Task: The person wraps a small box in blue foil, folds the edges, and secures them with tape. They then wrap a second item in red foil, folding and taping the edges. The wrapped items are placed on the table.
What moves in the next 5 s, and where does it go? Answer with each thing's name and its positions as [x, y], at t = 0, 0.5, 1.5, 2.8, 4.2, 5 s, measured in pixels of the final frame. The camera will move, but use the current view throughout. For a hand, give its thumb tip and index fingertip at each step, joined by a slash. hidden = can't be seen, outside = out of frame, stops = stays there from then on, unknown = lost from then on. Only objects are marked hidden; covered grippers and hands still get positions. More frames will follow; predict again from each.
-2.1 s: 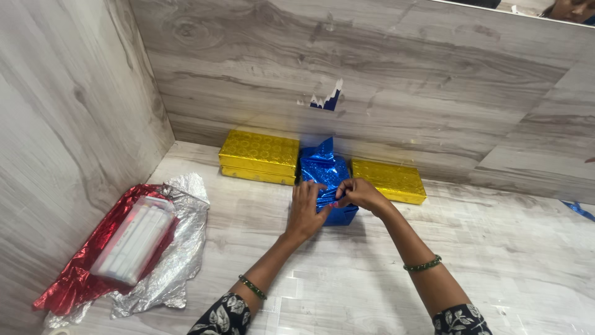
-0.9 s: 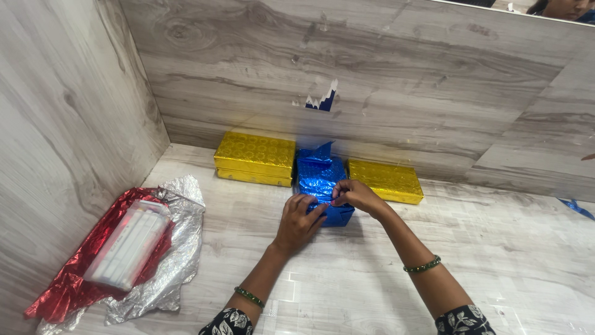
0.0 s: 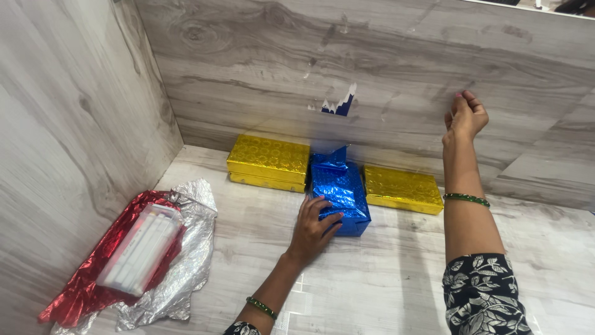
piece of clear tape: [462, 91] [462, 91] [457, 89] [460, 85] [456, 85] [348, 203]
right hand: [457, 97]/[463, 94] [443, 103]/[452, 84] [450, 93]/[449, 86] [452, 90]/[455, 81] [445, 88]/[456, 76] [352, 220]/[343, 192]

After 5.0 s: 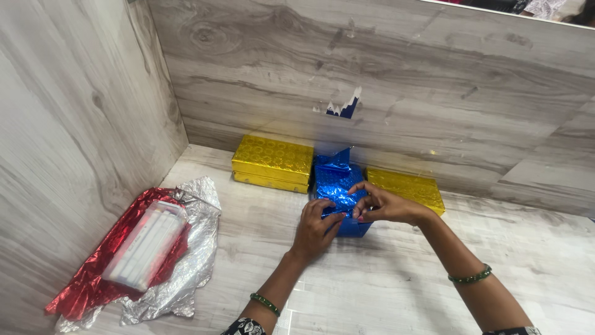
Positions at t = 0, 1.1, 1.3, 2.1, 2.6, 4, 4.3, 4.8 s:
blue foil-wrapped box: [340, 195] [340, 196] [341, 196] [341, 196] [341, 195] [342, 207] [323, 217] [343, 243]
piece of clear tape: [353, 205] [353, 192] [355, 201] [349, 198] [347, 200] hidden hidden hidden
left hand: [342, 223]/[342, 215] [345, 227]/[342, 217] [340, 225]/[341, 216] [345, 223]/[341, 216] [345, 222]/[341, 215] [338, 211]/[323, 184] [337, 265]/[323, 209] [309, 229]/[335, 212]
right hand: [358, 221]/[348, 193] [353, 201]/[354, 185] [357, 211]/[354, 194] [350, 206]/[350, 188] [347, 208]/[350, 188] [368, 205]/[369, 202] [372, 230]/[360, 231] [366, 216]/[361, 213]

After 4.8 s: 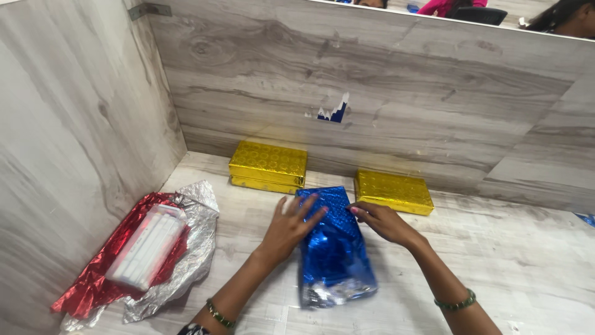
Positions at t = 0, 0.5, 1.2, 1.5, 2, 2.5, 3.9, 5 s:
blue foil-wrapped box: [333, 237] [329, 220] [334, 212] [334, 213] [332, 211] stops
left hand: [300, 225]/[325, 208] [299, 211]/[314, 197] [339, 245]/[347, 231] [331, 251]/[336, 243] [323, 262]/[326, 256] [305, 248]/[296, 241] [314, 260]/[306, 246] [316, 258]/[305, 235]
right hand: [354, 211]/[351, 209] [357, 225]/[347, 212] [328, 285]/[327, 270] [361, 240]/[368, 239] [336, 229]/[342, 217] [324, 238]/[334, 217] [315, 247]/[331, 216] [326, 239]/[335, 211]

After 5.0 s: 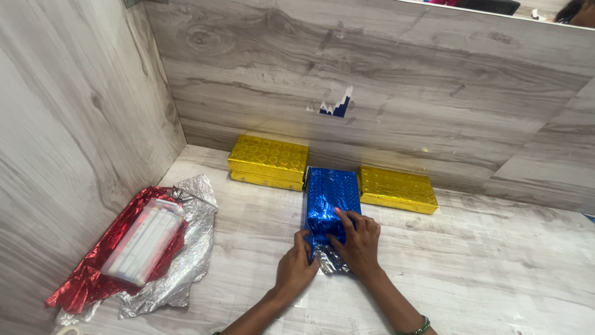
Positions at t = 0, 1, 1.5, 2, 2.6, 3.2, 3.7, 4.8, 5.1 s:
left hand: [318, 257]/[306, 234] [311, 231]/[307, 204] [322, 230]/[322, 204] [330, 232]/[340, 205] [332, 230]/[344, 207] [334, 232]/[342, 207] [336, 232]/[341, 208] stops
right hand: [328, 238]/[338, 210] [326, 237]/[337, 210] [335, 239]/[338, 209] [345, 242]/[352, 213] [359, 240]/[374, 234] [344, 262]/[343, 256] [361, 242]/[373, 235] [355, 241]/[370, 232] [351, 246]/[352, 235]

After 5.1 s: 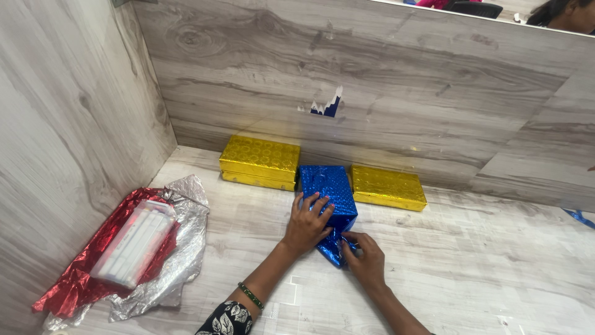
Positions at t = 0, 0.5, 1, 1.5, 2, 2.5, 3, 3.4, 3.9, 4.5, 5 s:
right hand: [343, 243]/[344, 233] [339, 248]/[335, 239] [326, 252]/[340, 234] [334, 241]/[334, 235] [331, 254]/[325, 246] [325, 261]/[324, 257] [346, 248]/[338, 229] [344, 253]/[331, 228] [336, 258]/[322, 237] [337, 264]/[334, 256] [342, 249]/[340, 229]

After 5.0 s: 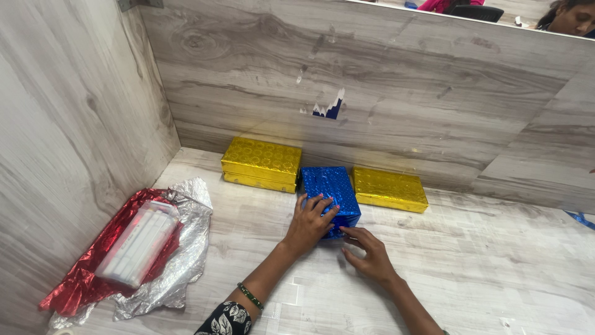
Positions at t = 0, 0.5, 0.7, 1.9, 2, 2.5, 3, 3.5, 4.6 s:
right hand: [344, 251]/[342, 231] [344, 233]/[333, 220] [346, 234]/[336, 227] [358, 204]/[355, 194] [350, 211]/[349, 202] [340, 212]/[344, 209] [340, 209]/[344, 207] [340, 208]/[343, 206] [411, 150]/[430, 146]

